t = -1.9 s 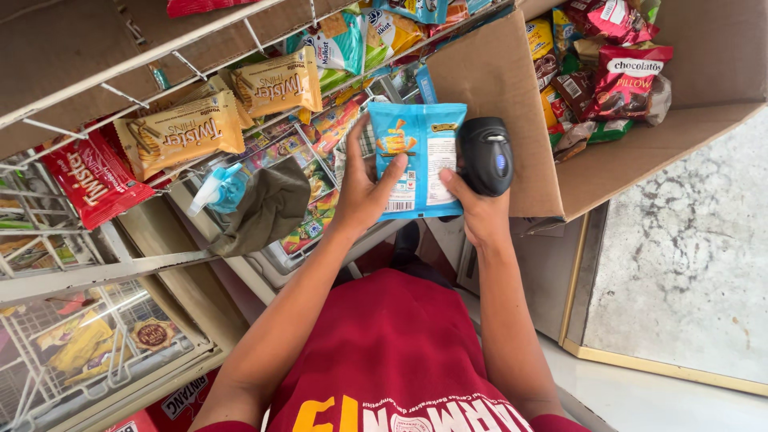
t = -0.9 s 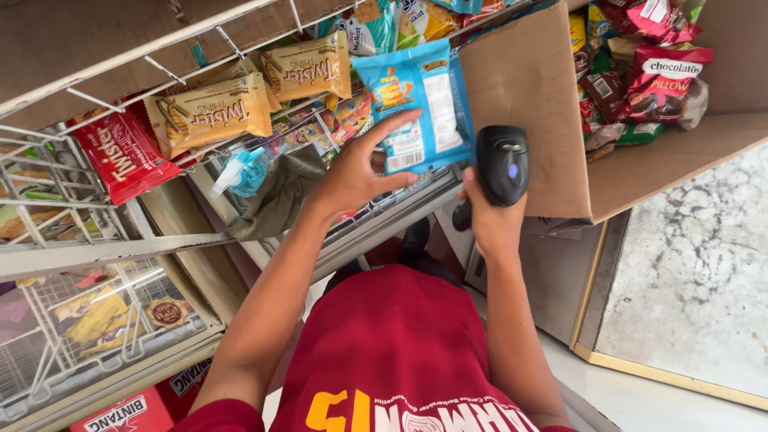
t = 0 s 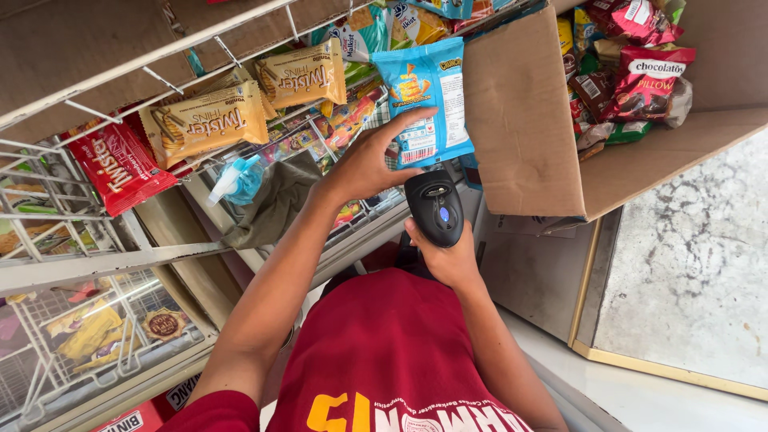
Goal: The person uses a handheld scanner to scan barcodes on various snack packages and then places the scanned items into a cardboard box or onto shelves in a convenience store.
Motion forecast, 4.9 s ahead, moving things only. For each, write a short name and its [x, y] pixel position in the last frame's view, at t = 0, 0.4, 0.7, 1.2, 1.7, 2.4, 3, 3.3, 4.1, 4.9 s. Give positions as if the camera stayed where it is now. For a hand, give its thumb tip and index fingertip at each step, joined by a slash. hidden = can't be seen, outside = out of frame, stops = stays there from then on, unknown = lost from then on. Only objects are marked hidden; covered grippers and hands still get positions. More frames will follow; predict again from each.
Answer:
black handheld barcode scanner: [436, 208] [439, 205] [445, 203] [513, 145] [605, 110] hidden hidden hidden outside [596, 115]
blue Crunchy snack bag: [424, 103] [428, 101] [430, 105] [471, 109] [536, 82] hidden hidden hidden hidden hidden
left hand: [419, 178]/[432, 109] [424, 178]/[436, 108] [429, 157]/[438, 115] [451, 198]/[454, 149] [478, 121]/[499, 49] unknown
right hand: [408, 224]/[414, 230] [410, 220]/[416, 222] [416, 219]/[422, 219] [455, 157]/[489, 132] [547, 118]/[554, 74] unknown

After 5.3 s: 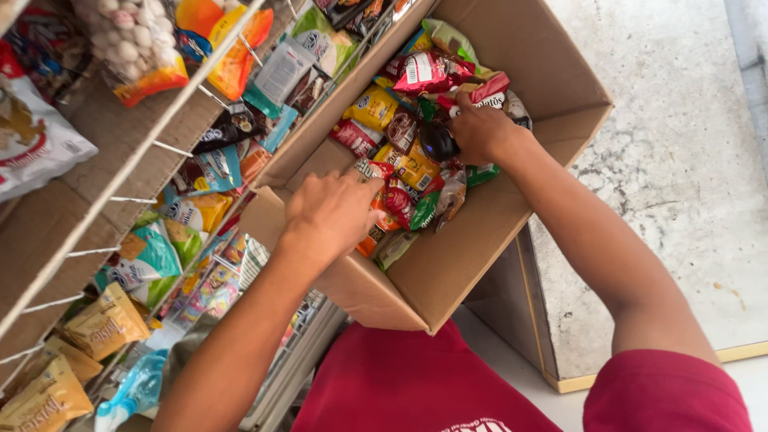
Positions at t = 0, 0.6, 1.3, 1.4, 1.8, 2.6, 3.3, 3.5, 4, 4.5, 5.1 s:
black handheld barcode scanner: [438, 142] [507, 177] [365, 374] [343, 384] [317, 406] [297, 406] [301, 406] [300, 405] [309, 403] outside outside
red Chocolatos Pillow bag: [482, 96] [382, 236] outside outside outside outside outside outside outside outside outside
left hand: [380, 216]/[372, 186] [369, 182]/[360, 147] [242, 431]/[205, 346] outside/[211, 367] outside/[208, 409] outside/[185, 404] outside/[183, 398] outside/[211, 367] [225, 394]/[235, 366] [221, 378]/[234, 351] [219, 382]/[234, 353]
right hand: [463, 160]/[456, 138] [479, 230]/[448, 166] [318, 401]/[332, 338] [306, 410]/[319, 358] [277, 427]/[293, 391] [259, 422]/[272, 398] [261, 423]/[276, 392] [259, 422]/[276, 386] [276, 414]/[285, 399] outside outside

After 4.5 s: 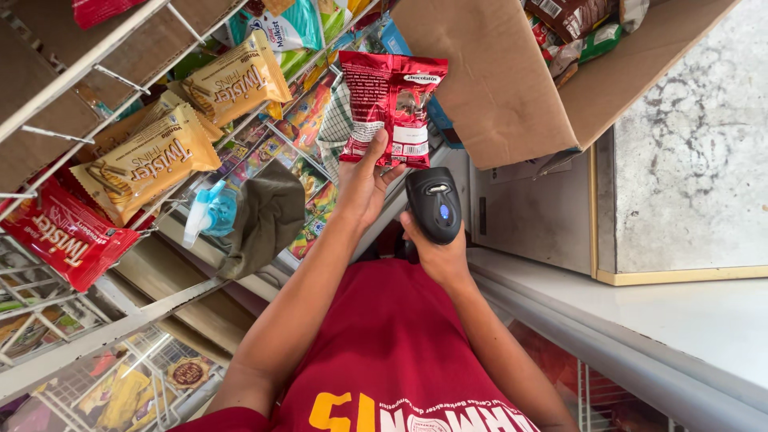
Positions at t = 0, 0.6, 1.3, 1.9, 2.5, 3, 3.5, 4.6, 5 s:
black handheld barcode scanner: [434, 205] [437, 206] [482, 167] [438, 209] [435, 207] [518, 159] [639, 22] outside outside
red Chocolatos Pillow bag: [390, 109] [392, 114] [423, 142] [396, 115] [399, 117] [457, 123] [543, 12] hidden hidden
left hand: [381, 135]/[383, 127] [379, 138]/[382, 130] [416, 179]/[420, 165] [394, 151]/[392, 136] [392, 149]/[391, 137] [423, 164]/[432, 139] [497, 56]/outside unknown
right hand: [404, 218]/[408, 217] [405, 218]/[411, 214] [434, 173]/[456, 160] [408, 220]/[412, 223] [404, 220]/[407, 221] [469, 159]/[498, 138] [560, 47]/outside outside outside

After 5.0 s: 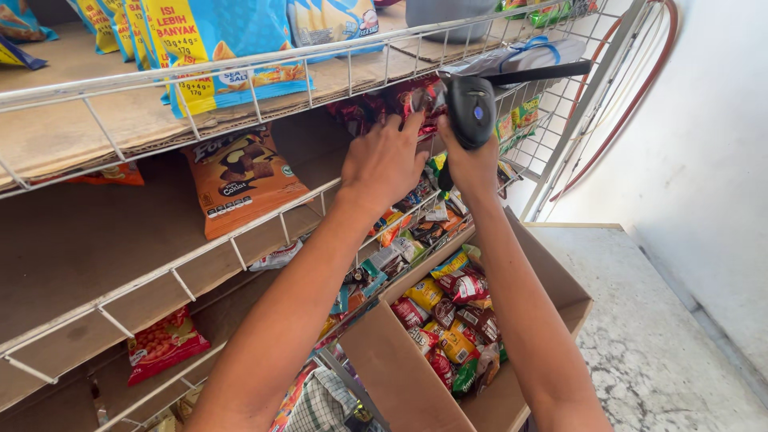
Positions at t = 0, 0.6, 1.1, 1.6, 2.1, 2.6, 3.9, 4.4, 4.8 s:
black handheld barcode scanner: [470, 112] [461, 123] [483, 245] [456, 321] [440, 319] [482, 294] outside outside outside
red Chocolatos Pillow bag: [464, 286] [464, 286] [464, 286] [464, 286] [454, 276] [448, 279] [372, 418] outside outside
left hand: [424, 158]/[415, 120] [426, 166]/[409, 138] [452, 284]/[453, 280] [432, 331]/[425, 316] [432, 326]/[428, 309] [437, 297]/[432, 281] outside/[333, 401] outside outside
right hand: [439, 122]/[445, 120] [433, 143]/[444, 139] [469, 269]/[466, 251] [477, 340]/[455, 316] [453, 338]/[446, 307] [473, 317]/[467, 291] outside/[435, 427] outside outside

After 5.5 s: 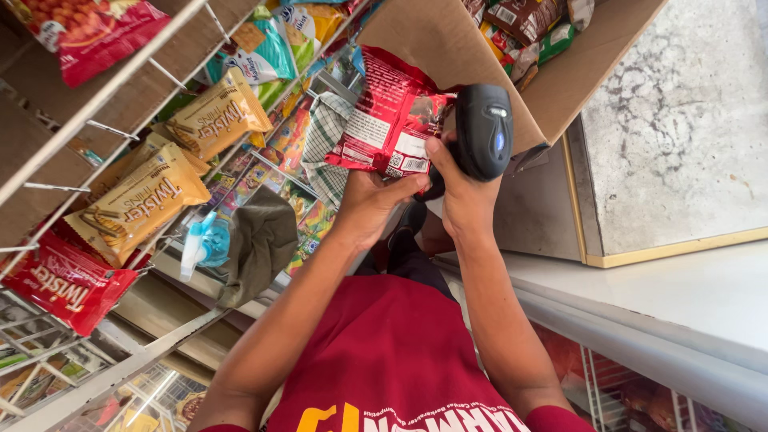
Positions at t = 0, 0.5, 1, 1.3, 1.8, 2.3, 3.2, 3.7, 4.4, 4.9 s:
black handheld barcode scanner: [484, 132] [468, 135] [452, 161] [418, 207] [413, 212] [413, 213] [505, 141] outside outside outside
red Chocolatos Pillow bag: [391, 116] [378, 127] [350, 121] [351, 124] [355, 126] [357, 126] [436, 123] outside outside outside
left hand: [423, 179]/[416, 158] [411, 187]/[405, 163] [367, 152]/[367, 136] [365, 153]/[367, 141] [366, 157]/[372, 140] [366, 158]/[375, 141] [390, 171]/[408, 139] outside outside outside
right hand: [431, 147]/[454, 134] [414, 162]/[437, 141] [417, 176]/[425, 165] [393, 224]/[395, 221] [385, 231]/[389, 228] [388, 230]/[390, 228] [444, 154]/[481, 118] outside outside outside

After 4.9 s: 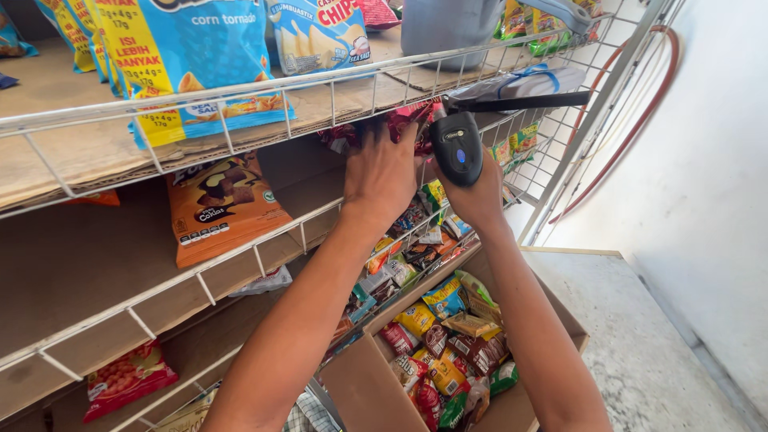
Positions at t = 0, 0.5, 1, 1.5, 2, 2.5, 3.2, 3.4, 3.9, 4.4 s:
black handheld barcode scanner: [457, 148] [464, 146] [492, 263] [458, 315] [426, 315] [450, 287] [497, 318] [473, 341] outside outside
blue Crunchy snack bag: [443, 296] [443, 296] [443, 296] [443, 296] [430, 289] [443, 277] [416, 322] [388, 351] [302, 417] outside
left hand: [419, 161]/[411, 128] [424, 168]/[409, 144] [448, 327]/[446, 325] [437, 349]/[427, 336] [429, 348]/[418, 337] [435, 323]/[421, 314] [416, 341]/[391, 296] [379, 382]/[360, 335] outside/[243, 429] outside
right hand: [435, 165]/[447, 148] [442, 162]/[461, 140] [479, 286]/[487, 276] [475, 330]/[468, 311] [447, 323]/[436, 311] [461, 306]/[454, 285] [475, 340]/[472, 313] [443, 364]/[448, 337] outside/[344, 431] outside

